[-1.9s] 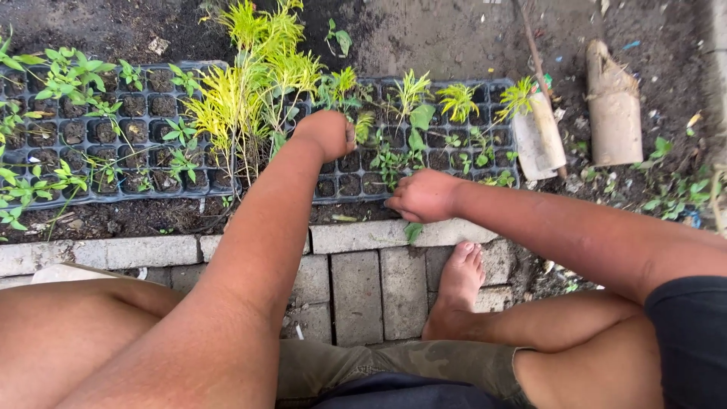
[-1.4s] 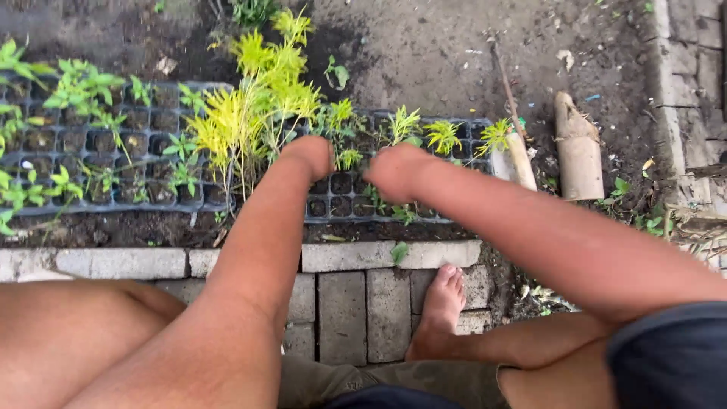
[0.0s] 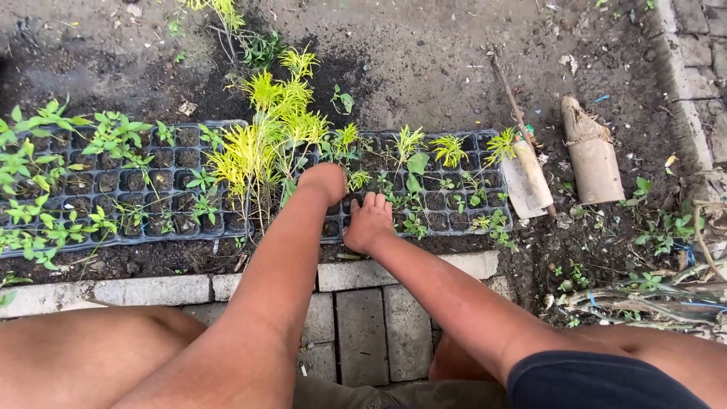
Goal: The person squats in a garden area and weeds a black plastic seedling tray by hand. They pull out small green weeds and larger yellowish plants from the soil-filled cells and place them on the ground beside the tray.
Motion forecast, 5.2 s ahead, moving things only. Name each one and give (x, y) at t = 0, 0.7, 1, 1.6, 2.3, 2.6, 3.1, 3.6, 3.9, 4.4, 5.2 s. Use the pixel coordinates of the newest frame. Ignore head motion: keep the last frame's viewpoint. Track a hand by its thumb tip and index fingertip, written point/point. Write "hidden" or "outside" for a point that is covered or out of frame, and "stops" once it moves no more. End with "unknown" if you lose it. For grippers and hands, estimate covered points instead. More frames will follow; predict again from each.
left hand: (343, 187)/(334, 190) (345, 189)/(336, 191) (343, 188)/(336, 192) (339, 182)/(333, 187) (339, 180)/(333, 186) (340, 179)/(332, 186) (341, 181)/(333, 188) (337, 182)/(329, 186) (338, 180)/(330, 186) (332, 180)/(329, 185) (328, 178)/(329, 177)
right hand: (348, 227)/(357, 200) (350, 228)/(356, 204) (355, 224)/(347, 199) (358, 224)/(350, 199) (350, 226)/(354, 202) (345, 227)/(353, 201) (343, 231)/(354, 204) (349, 226)/(352, 204) (350, 221)/(350, 203) (345, 210)/(351, 204) (336, 211)/(334, 201)

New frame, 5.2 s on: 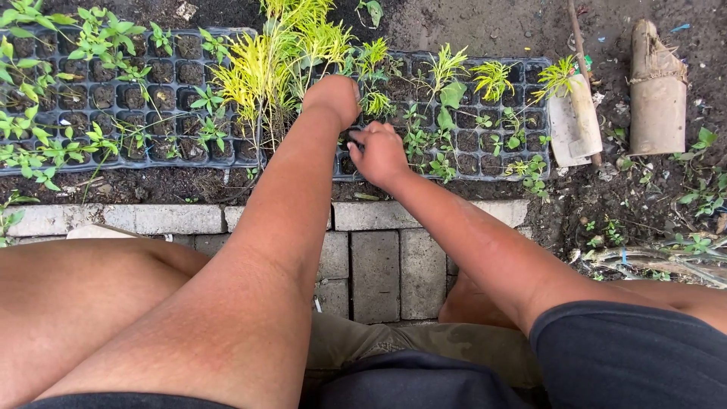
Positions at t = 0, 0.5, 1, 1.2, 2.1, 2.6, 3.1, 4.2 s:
small yellow-green seedling: (376, 103) (376, 103) (384, 113) (383, 113) (384, 114) (373, 127) (375, 128) (372, 117)
left hand: (348, 109)/(350, 108) (354, 112)/(354, 109) (360, 132)/(360, 129) (359, 129)/(363, 130) (360, 124)/(355, 124) (357, 118)/(360, 122) (367, 122)/(357, 124) (348, 112)/(345, 114)
right hand: (356, 149)/(354, 137) (361, 164)/(356, 138) (388, 154)/(383, 141) (385, 156)/(379, 140) (383, 163)/(381, 145) (457, 99)/(460, 97) (463, 116)/(464, 108) (390, 141)/(394, 138)

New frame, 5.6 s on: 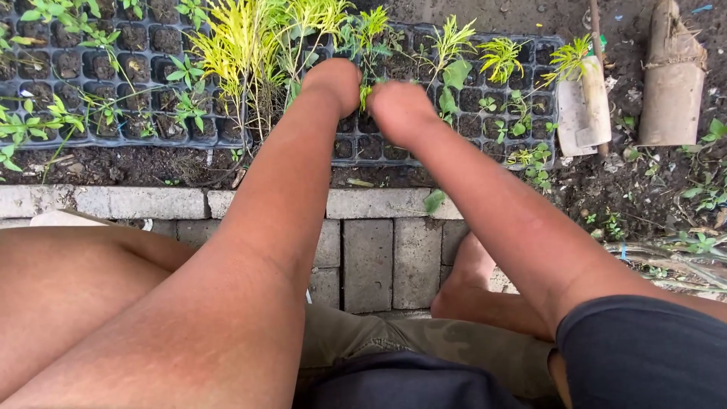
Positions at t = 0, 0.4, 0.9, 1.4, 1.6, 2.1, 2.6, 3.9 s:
small yellow-green seedling: (365, 98) (365, 103) (368, 112) stops
left hand: (340, 95)/(349, 98) (339, 98)/(352, 103) (350, 112)/(360, 111) (350, 111)/(360, 114) (349, 110)/(357, 116) (350, 108)/(351, 117) stops
right hand: (386, 111)/(383, 115) (392, 122)/(387, 128) (392, 110)/(392, 112) (390, 118)/(391, 121) (389, 121)/(391, 122) (396, 110)/(397, 110) (393, 126)/(396, 129) (408, 141)/(396, 128)

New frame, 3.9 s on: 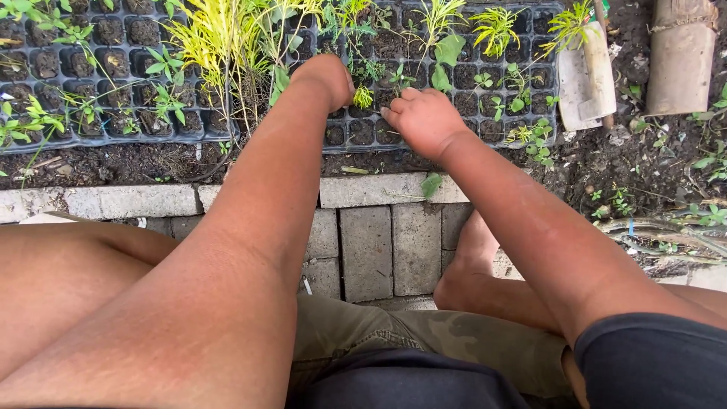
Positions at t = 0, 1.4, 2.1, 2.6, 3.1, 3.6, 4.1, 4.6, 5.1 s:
small yellow-green seedling: (362, 98) (368, 95) (371, 94) (367, 96) (364, 106) (376, 120) (377, 123) stops
left hand: (342, 97)/(340, 98) (344, 90)/(333, 96) (347, 89)/(338, 97) (352, 90)/(336, 95) (340, 95)/(338, 100) (351, 110)/(343, 116) (355, 109)/(344, 120) (353, 113)/(345, 122) (355, 128)/(354, 126)
right hand: (402, 123)/(389, 110) (356, 141)/(351, 122) (345, 135)/(330, 111) (351, 142)/(335, 121) (356, 164)/(349, 132) (353, 178)/(352, 137) (366, 168)/(365, 140) (362, 160)/(367, 136) (369, 155)/(372, 131)

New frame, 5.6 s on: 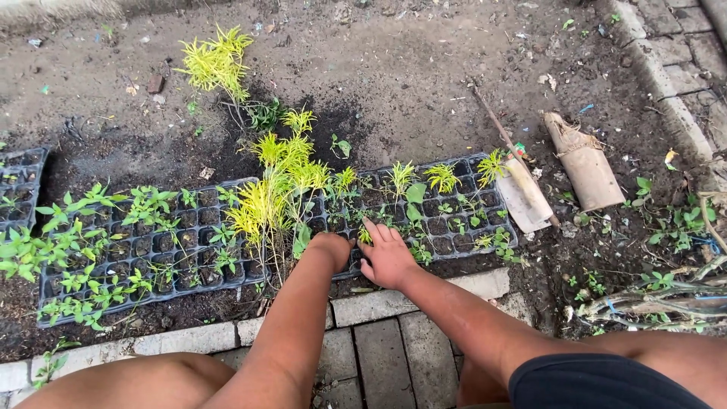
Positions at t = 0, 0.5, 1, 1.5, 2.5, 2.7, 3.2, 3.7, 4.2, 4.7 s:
left hand: (337, 255)/(339, 255) (349, 247)/(352, 244) (341, 250)/(348, 245) (338, 246)/(351, 232) (341, 253)/(352, 233) (339, 252)/(351, 234) (340, 255)/(352, 238) (348, 240)/(343, 238) (338, 215)/(337, 216) (343, 215)/(326, 223)
right hand: (364, 260)/(364, 244) (364, 262)/(362, 242) (364, 258)/(364, 238) (364, 258)/(370, 242) (359, 259)/(368, 241) (362, 258)/(368, 240) (361, 261)/(363, 240) (368, 243)/(368, 233) (364, 224)/(370, 217) (371, 222)/(370, 214)

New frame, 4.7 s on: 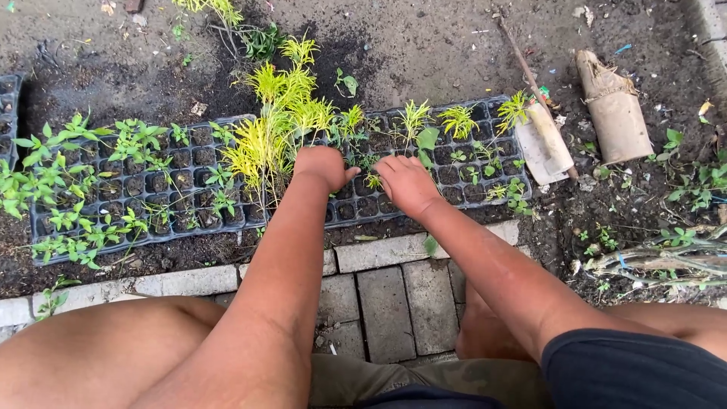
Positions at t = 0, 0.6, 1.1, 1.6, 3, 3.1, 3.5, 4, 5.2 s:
left hand: (349, 171)/(330, 179) (315, 186)/(308, 182) (316, 180)/(312, 180) (322, 176)/(321, 183) (326, 175)/(323, 180) (327, 175)/(323, 180) (329, 177)/(323, 179) stops
right hand: (379, 179)/(379, 171) (390, 190)/(395, 182) (368, 199)/(358, 186) (358, 208)/(346, 188) (355, 203)/(346, 180) (354, 206)/(346, 181) (361, 206)/(346, 182) (359, 211)/(346, 187) (349, 213)/(340, 191)

